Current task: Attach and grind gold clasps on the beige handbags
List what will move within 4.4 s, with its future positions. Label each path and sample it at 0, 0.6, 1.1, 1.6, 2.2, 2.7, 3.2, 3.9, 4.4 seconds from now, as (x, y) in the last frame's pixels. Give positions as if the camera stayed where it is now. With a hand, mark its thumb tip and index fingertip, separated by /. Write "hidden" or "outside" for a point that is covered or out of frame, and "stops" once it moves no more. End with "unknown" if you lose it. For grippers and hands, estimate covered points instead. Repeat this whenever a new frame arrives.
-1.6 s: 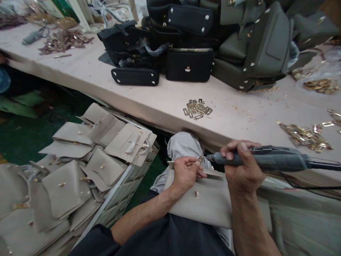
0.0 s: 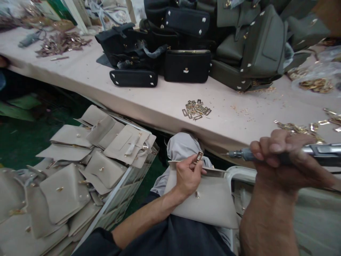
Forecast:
grey corded electric screwdriver: (290, 154) (325, 142) (309, 133) (306, 131) (306, 131) (307, 133) (308, 134) (318, 141) (266, 155)
gold rectangular clasp: (199, 157) (199, 154) (200, 154) stops
left hand: (203, 161)/(203, 159) (205, 160)/(201, 155) (203, 157)/(201, 156) (203, 155)/(200, 155) (203, 156)/(200, 155) (205, 156)/(201, 155) (204, 156)/(202, 155) (208, 154)/(207, 156) (204, 156)/(207, 159)
right hand: (302, 158)/(293, 154) outside/(335, 134) (320, 121)/(319, 126) (313, 117)/(311, 124) (313, 118)/(311, 125) (311, 121)/(313, 126) (314, 121)/(313, 128) (318, 130)/(320, 132) (250, 143)/(256, 146)

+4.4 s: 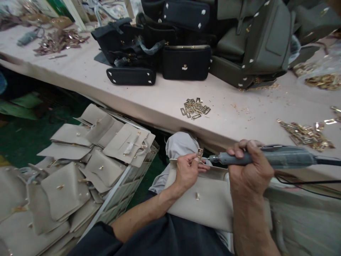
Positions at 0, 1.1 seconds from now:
grey corded electric screwdriver: (265, 158) (244, 154)
right hand: (248, 145)/(254, 149) (214, 143)/(219, 150)

